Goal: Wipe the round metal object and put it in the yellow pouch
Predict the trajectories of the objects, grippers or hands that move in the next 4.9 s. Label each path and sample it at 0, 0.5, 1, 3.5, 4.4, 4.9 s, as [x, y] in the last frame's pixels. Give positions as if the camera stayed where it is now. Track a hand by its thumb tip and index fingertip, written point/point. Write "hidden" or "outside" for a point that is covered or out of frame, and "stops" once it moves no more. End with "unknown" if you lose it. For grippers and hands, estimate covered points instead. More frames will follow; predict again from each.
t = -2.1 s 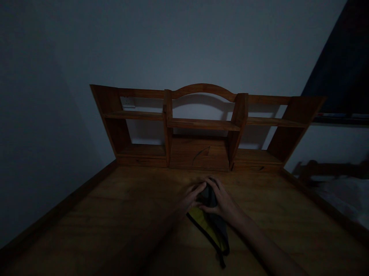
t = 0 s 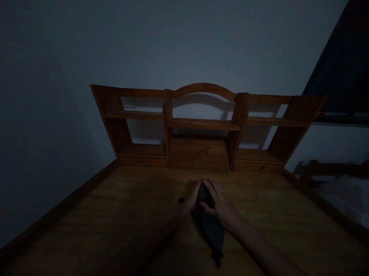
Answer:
round shiny metal object: hidden [209, 187] [210, 182] [208, 189] [206, 188] [199, 182]
yellow and gray cloth with black trim: [210, 221] [207, 215] hidden [211, 216] [213, 213] [210, 205]
left hand: [199, 180]/[206, 181] [206, 187]/[204, 180] [207, 193]/[206, 174] [213, 203]/[205, 173] [211, 198]/[203, 176] [198, 178]/[198, 175]
right hand: [202, 202]/[202, 180] [210, 189]/[211, 174] unknown

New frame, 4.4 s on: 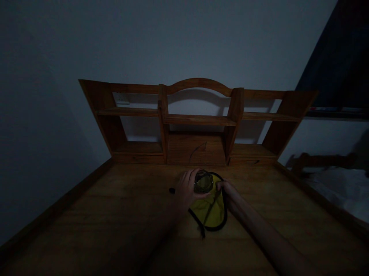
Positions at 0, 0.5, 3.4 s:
round shiny metal object: [203, 182] [196, 177] [193, 177]
yellow and gray cloth with black trim: [210, 206] [207, 199] [202, 197]
left hand: [209, 192]/[201, 171] [195, 174]/[195, 171] [198, 176]/[195, 169]
right hand: [218, 191]/[213, 184] [213, 187]/[205, 175] [199, 195]/[200, 171]

